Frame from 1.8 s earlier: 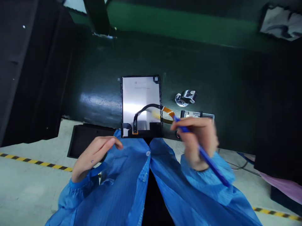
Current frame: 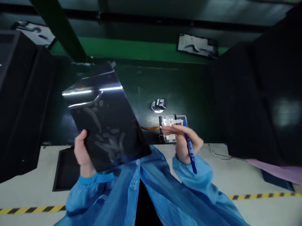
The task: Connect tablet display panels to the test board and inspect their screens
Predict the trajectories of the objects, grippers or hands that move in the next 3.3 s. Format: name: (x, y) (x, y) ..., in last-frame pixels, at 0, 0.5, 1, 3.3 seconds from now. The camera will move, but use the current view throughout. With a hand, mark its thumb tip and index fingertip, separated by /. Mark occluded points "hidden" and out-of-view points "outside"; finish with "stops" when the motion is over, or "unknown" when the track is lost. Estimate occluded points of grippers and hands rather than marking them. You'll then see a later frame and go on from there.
tablet display panel: (108, 119) (116, 124) (124, 128) (137, 133)
blue marker pen: (190, 146) (190, 131) (190, 136) hidden
right hand: (179, 129)/(174, 122) (181, 120)/(176, 119) (176, 124)/(173, 122) unknown

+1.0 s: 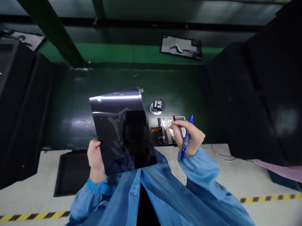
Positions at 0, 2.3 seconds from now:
tablet display panel: (122, 132) (134, 135)
left hand: (99, 141)/(100, 140) (111, 145)/(113, 145)

